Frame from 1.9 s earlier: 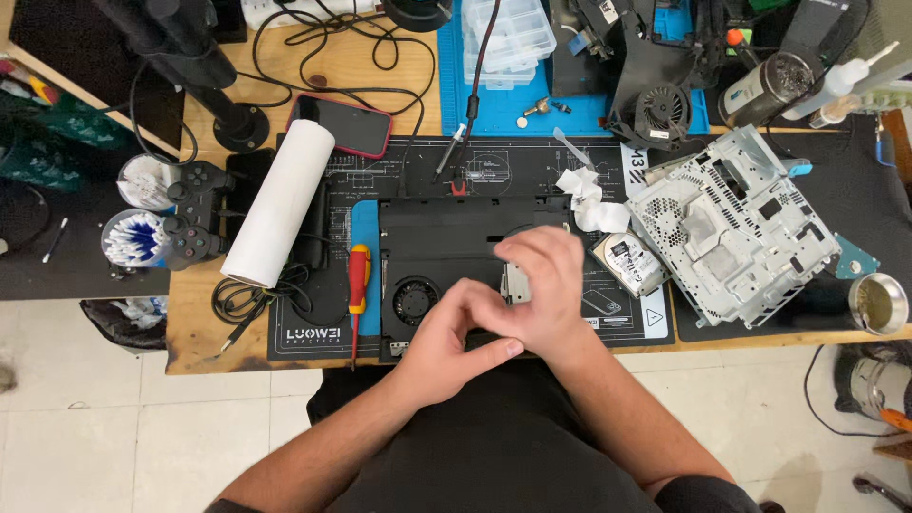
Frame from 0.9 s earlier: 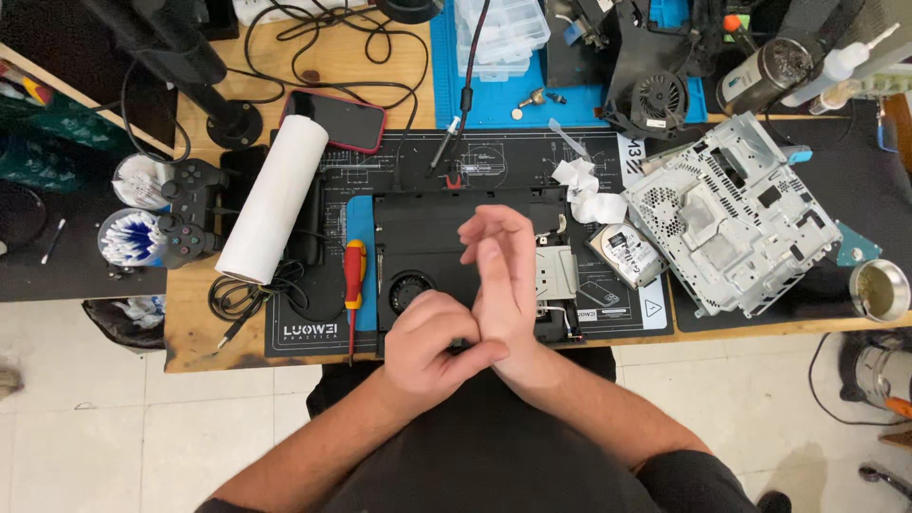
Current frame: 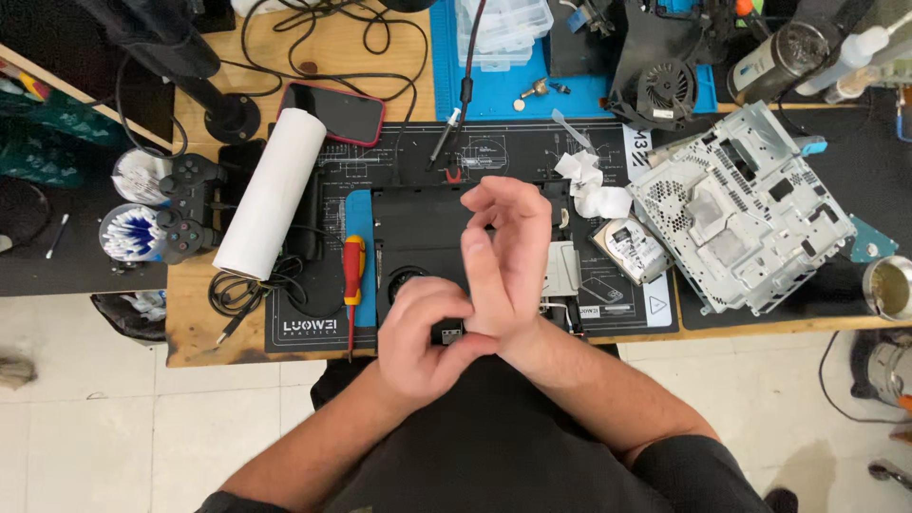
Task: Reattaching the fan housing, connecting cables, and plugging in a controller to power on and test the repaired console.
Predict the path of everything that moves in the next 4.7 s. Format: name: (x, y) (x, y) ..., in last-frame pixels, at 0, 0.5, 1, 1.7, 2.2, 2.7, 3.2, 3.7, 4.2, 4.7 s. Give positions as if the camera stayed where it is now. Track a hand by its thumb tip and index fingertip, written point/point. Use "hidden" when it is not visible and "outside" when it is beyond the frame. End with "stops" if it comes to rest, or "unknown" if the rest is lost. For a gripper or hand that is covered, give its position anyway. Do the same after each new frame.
left hand: (500, 343)/(470, 316) (501, 348)/(477, 334) (486, 283)/(481, 255) (474, 287)/(484, 291) (470, 295)/(478, 306) (466, 284)/(464, 298) (474, 299)/(465, 316) (449, 290)/(450, 297) (427, 302)/(416, 247) (438, 318)/(416, 242)
right hand: (473, 232)/(490, 180) (477, 245)/(485, 198) (454, 280)/(465, 252) (447, 320)/(475, 230) (467, 285)/(501, 184) (463, 298)/(479, 190) (487, 285)/(504, 167) (560, 224)/(569, 133) (491, 265)/(491, 231) (443, 327)/(440, 256)

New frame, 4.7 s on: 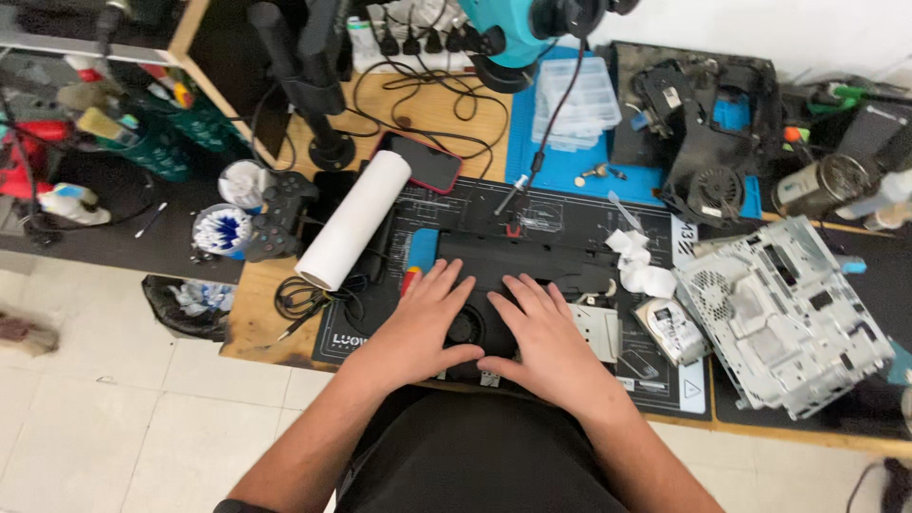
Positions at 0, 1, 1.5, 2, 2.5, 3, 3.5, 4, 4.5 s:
perforated silver metal shield plate: (781, 316) (781, 316) (781, 316) (781, 316) (784, 308) (805, 299) (877, 242) (721, 221) (729, 133)
left hand: (481, 357)/(472, 284) (496, 326)/(479, 244) (510, 319)/(502, 245) (566, 312)/(573, 255) (693, 279)/(689, 246) (711, 258)/(705, 243) (734, 187)/(737, 189) (598, 262)/(606, 219) (653, 170)/(612, 152)
right hand: (484, 367)/(492, 300) (541, 320)/(569, 253) (602, 322)/(615, 278) (695, 355)/(716, 330) (776, 406)/(833, 415) (802, 391)/(843, 381) outside (762, 310)/(806, 270) (766, 214)/(795, 175)

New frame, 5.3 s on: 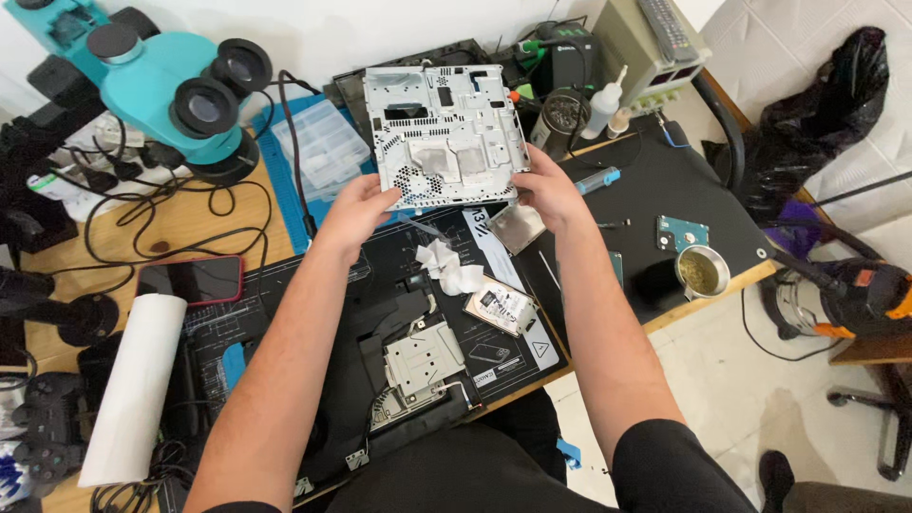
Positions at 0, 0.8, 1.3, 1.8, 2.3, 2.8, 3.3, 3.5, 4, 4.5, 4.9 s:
remote control in plastic wrap: (665, 29) (665, 29) (664, 29) outside (317, 352) (332, 405) (335, 421) (320, 427) (292, 391) (277, 398) (277, 398)
left hand: (407, 187)/(385, 179) (496, 166)/(469, 92) (640, 84)/outside (558, 71)/(545, 7) (328, 391)/(339, 387) (308, 425)/(332, 411) (325, 450)/(330, 437) (323, 430)/(314, 398) (318, 391)/(284, 361) (642, 353)/(640, 277) (658, 306)/(667, 251)
right hand: (511, 179)/(517, 145) (563, 144)/(591, 112) (655, 49)/(689, 40) outside (345, 410)/(354, 343) (315, 368)/(304, 352) (288, 386)/(288, 389) (272, 427)/(270, 396) (559, 403)/(551, 398) (679, 360)/(732, 342) (652, 292)/(708, 266)

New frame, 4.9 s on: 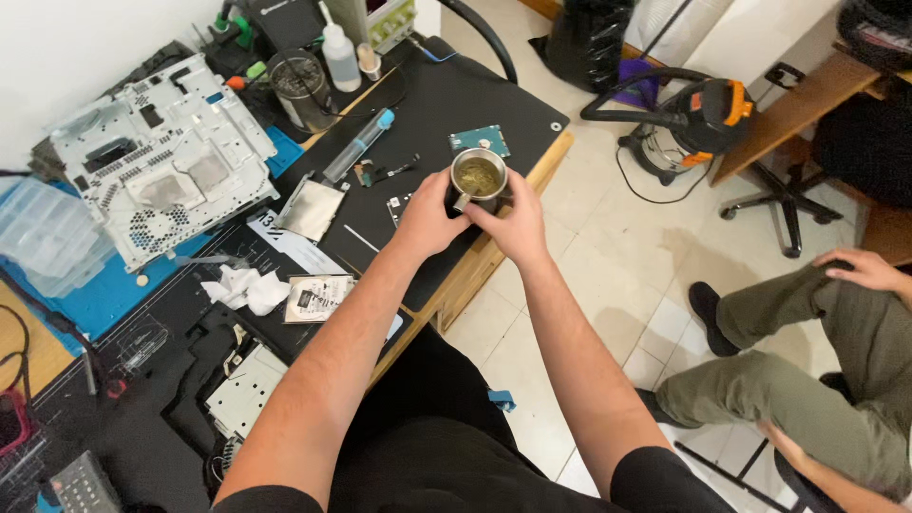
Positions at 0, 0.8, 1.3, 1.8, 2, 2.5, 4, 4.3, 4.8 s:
remote control in plastic wrap: (83, 487) (83, 487) (83, 487) (83, 487) (83, 487) (140, 511) (138, 478) (154, 441) (139, 364)
metal mate cup with straw: (477, 178) outside outside outside outside outside outside outside outside
left hand: (475, 221)/(461, 167) outside/(220, 447) outside outside outside outside outside outside outside
right hand: (458, 213)/(495, 163) outside/(248, 444) outside/(90, 478) outside/(106, 511) outside/(93, 482) (68, 512)/(78, 430) (60, 476)/(45, 472) (74, 462)/(67, 435) (163, 374)/(135, 366)

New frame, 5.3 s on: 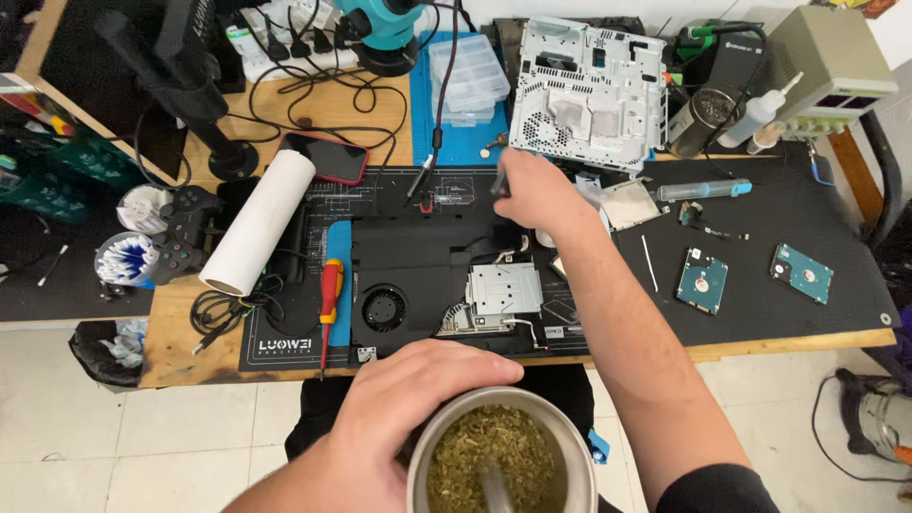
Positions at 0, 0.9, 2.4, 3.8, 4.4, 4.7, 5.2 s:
remote control in plastic wrap: (503, 180) (532, 192) stops
metal mate cup with straw: (500, 462) (466, 381) (449, 369) (426, 351) (418, 353) stops
white-labelled hard drive in caddy: (591, 275) (591, 275) (591, 275) (589, 277) (577, 292) (570, 292) (562, 290)
left hand: outside/(508, 371) (478, 445)/(472, 318) (459, 440)/(463, 319) (443, 426)/(442, 304) (430, 425)/(432, 308) (430, 420)/(433, 305) (435, 413)/(437, 301)
right hand: (503, 204)/(504, 183) (552, 413)/(496, 264) (538, 412)/(507, 284) (583, 309)/(609, 261) (588, 324)/(584, 270) (590, 321)/(574, 268) (575, 316)/(556, 261)

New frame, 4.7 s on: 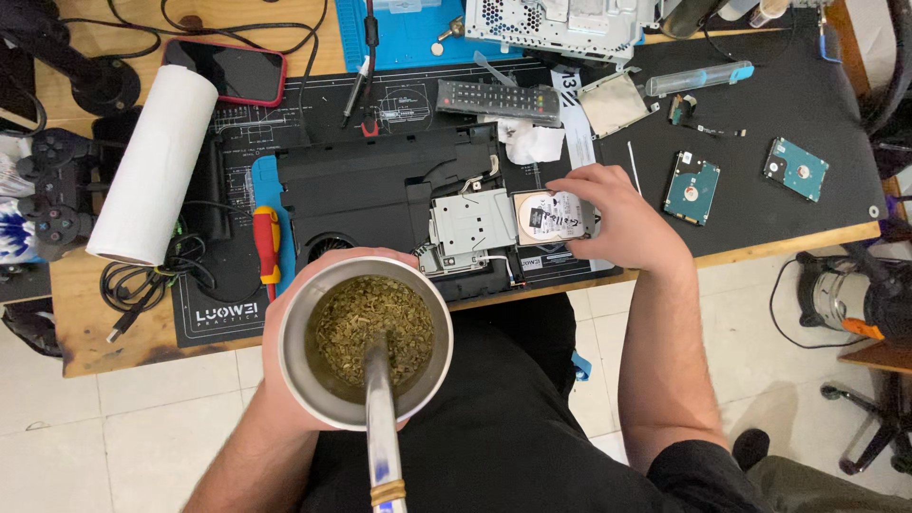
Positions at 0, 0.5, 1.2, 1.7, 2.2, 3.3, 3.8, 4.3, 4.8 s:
metal mate cup with straw: (366, 342) (365, 341) (371, 343) (380, 345) (389, 351) (480, 454) (479, 486) (480, 477) (452, 426)
white-labelled hard drive in caddy: (550, 217) (540, 215) (515, 213) hidden hidden hidden hidden hidden hidden
left hand: (391, 423)/(381, 272) (396, 414)/(386, 267) (401, 401)/(387, 266) (410, 392)/(400, 253) (414, 409)/(408, 253) (490, 511)/(489, 356) outside/(483, 389) outside/(484, 386) (466, 499)/(452, 331)
right hand: (572, 248)/(553, 189) (556, 243)/(532, 181) (516, 235)/(532, 189) (512, 225)/(528, 194) (519, 268)/(536, 225) outside/(524, 333) (512, 461)/(480, 361) (501, 437)/(486, 361) outside/(438, 317)

